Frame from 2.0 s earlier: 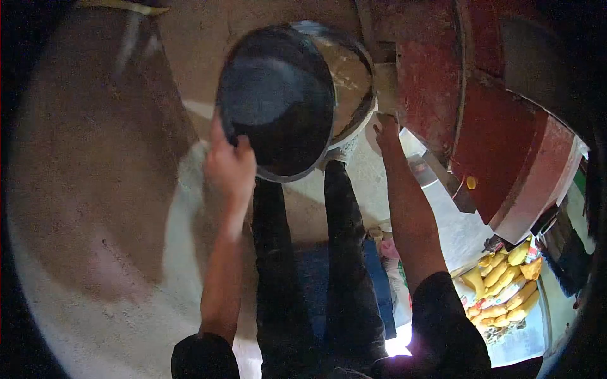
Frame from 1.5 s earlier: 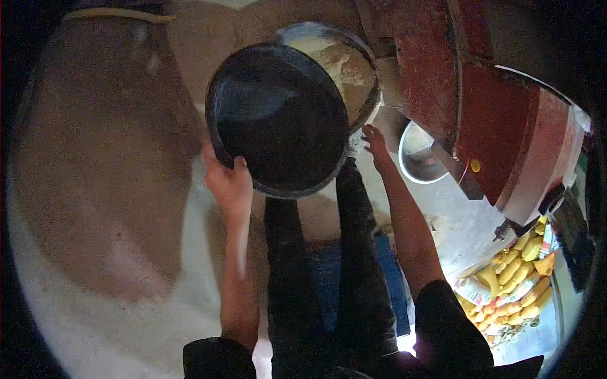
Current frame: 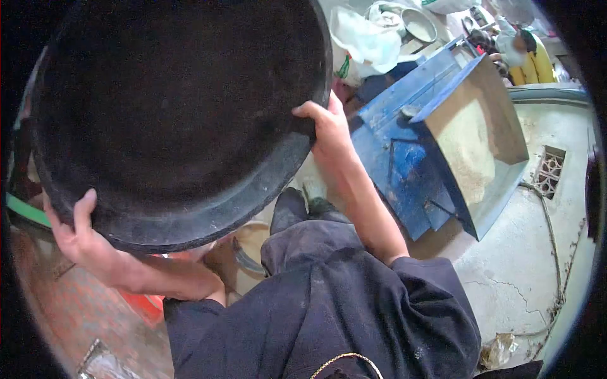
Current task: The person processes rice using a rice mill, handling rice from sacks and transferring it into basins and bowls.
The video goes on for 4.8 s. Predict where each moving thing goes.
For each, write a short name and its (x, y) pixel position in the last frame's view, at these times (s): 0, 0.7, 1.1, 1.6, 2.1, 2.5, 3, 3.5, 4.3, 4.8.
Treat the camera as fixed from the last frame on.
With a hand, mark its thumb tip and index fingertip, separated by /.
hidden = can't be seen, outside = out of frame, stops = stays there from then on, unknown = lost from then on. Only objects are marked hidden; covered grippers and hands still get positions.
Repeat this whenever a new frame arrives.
black plastic basin: (180, 104) outside hidden hidden hidden hidden hidden hidden hidden hidden
right hand: (298, 110)/(299, 87) outside outside unknown

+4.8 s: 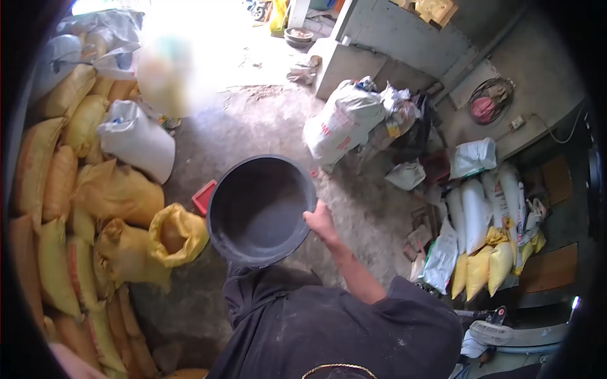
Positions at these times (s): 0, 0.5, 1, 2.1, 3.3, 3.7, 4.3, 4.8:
black plastic basin: (262, 210) (252, 138) (208, 138) (241, 296) outside outside (208, 375) outside
left hand: (129, 203)/(128, 176) (73, 145)/(67, 127) (231, 207)/(228, 213) (289, 296)/(287, 300) outside outside outside outside
right hand: (309, 214)/(314, 207) (290, 128)/(292, 126) (232, 106)/(225, 107) (207, 249)/(196, 261) (151, 335)/(153, 337) (151, 330)/(151, 329) (150, 330)/(149, 325) (143, 353)/(153, 350)

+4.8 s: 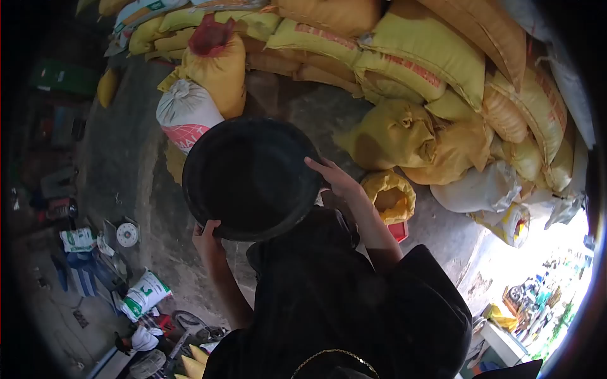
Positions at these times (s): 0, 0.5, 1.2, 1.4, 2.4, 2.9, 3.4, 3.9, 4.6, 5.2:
black plastic basin: (251, 179) (176, 193) (132, 221) (125, 209) (98, 136) (94, 98) (85, 121) (76, 162) (64, 196) (50, 194)
left hand: (213, 222)/(209, 214) (151, 241)/(149, 237) (121, 260)/(120, 258) (112, 244)/(111, 243) (80, 162)/(80, 160) (78, 121)/(76, 122) (76, 142)/(75, 142) (73, 179)/(72, 179) (62, 210)/(62, 210) (36, 261)/(34, 259)
right hand: (309, 161)/(305, 167) (213, 174)/(211, 169) (141, 194)/(141, 186) (133, 182)/(136, 179) (103, 117)/(106, 114) (104, 83)/(106, 81) (93, 92)/(94, 94) (75, 135)/(76, 138) (60, 173)/(61, 175) (44, 181)/(43, 180)

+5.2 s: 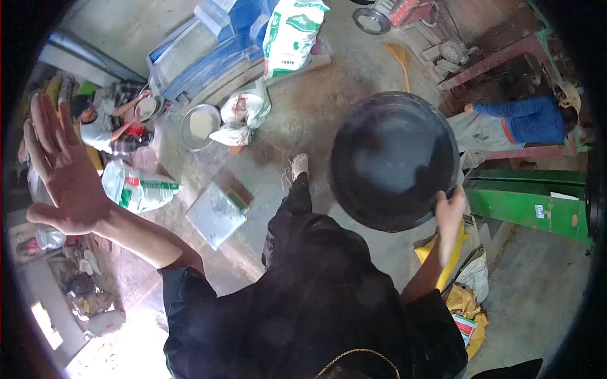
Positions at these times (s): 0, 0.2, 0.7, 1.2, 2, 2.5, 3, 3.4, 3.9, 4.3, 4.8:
black plastic basin: (394, 161) (439, 118) (455, 57) (442, 28) (385, 29) (378, 20) (374, 26) (372, 22) (377, 12) stops
stainless steel bowl: (371, 21) (371, 21) (371, 21) (371, 21) (366, 21) (364, 24) (340, 24) (342, 16) outside outside outside
right hand: (442, 193)/(449, 182) (485, 144)/(493, 132) (497, 61)/(500, 60) (470, 21)/(471, 21) (401, 35)/(401, 38) (390, 26)/(389, 28) (383, 34)/(383, 35) (379, 30)/(378, 32) outside outside unknown

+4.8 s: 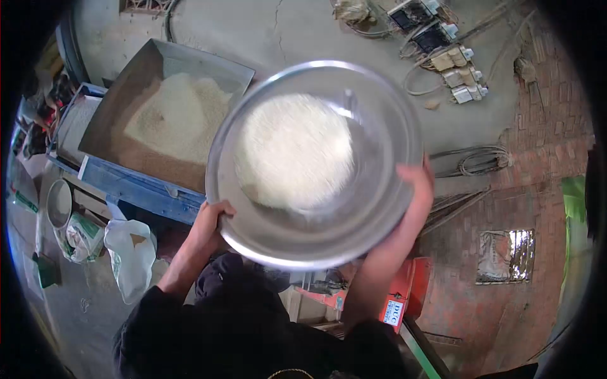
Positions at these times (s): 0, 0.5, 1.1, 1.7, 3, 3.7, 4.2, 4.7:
stainless steel bowl: (314, 165) (190, 74) (222, 63) (401, 154) (327, 185) (333, 189) (326, 185) (312, 189)
left hand: (230, 210)/(235, 202) (226, 151)/(233, 147) (226, 159)/(235, 154) (297, 170)/(299, 162) (309, 186)/(305, 188) (326, 192)/(317, 196) (317, 186)/(314, 185) (309, 186)/(305, 192)
right hand: (408, 169)/(404, 140) (101, 11)/(97, 30) (97, 23)/(119, 1) (435, 192)/(451, 169) (412, 303)/(406, 303) (414, 302)/(405, 304) (413, 306)/(406, 307) (402, 258)/(403, 262)

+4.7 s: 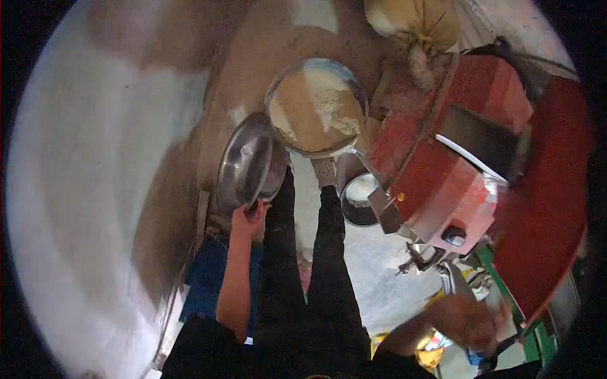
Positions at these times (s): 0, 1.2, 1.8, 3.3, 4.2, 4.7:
stainless steel bowl: (251, 166) (231, 147) (240, 142) stops
left hand: (245, 204)/(257, 201) (229, 180)/(225, 178) (276, 99)/(265, 87) stops
right hand: (496, 312)/(498, 321) (311, 98)/(324, 96) (325, 96)/(330, 95) (333, 92)/(338, 90) (327, 109)/(335, 107) (295, 112)/(306, 107)

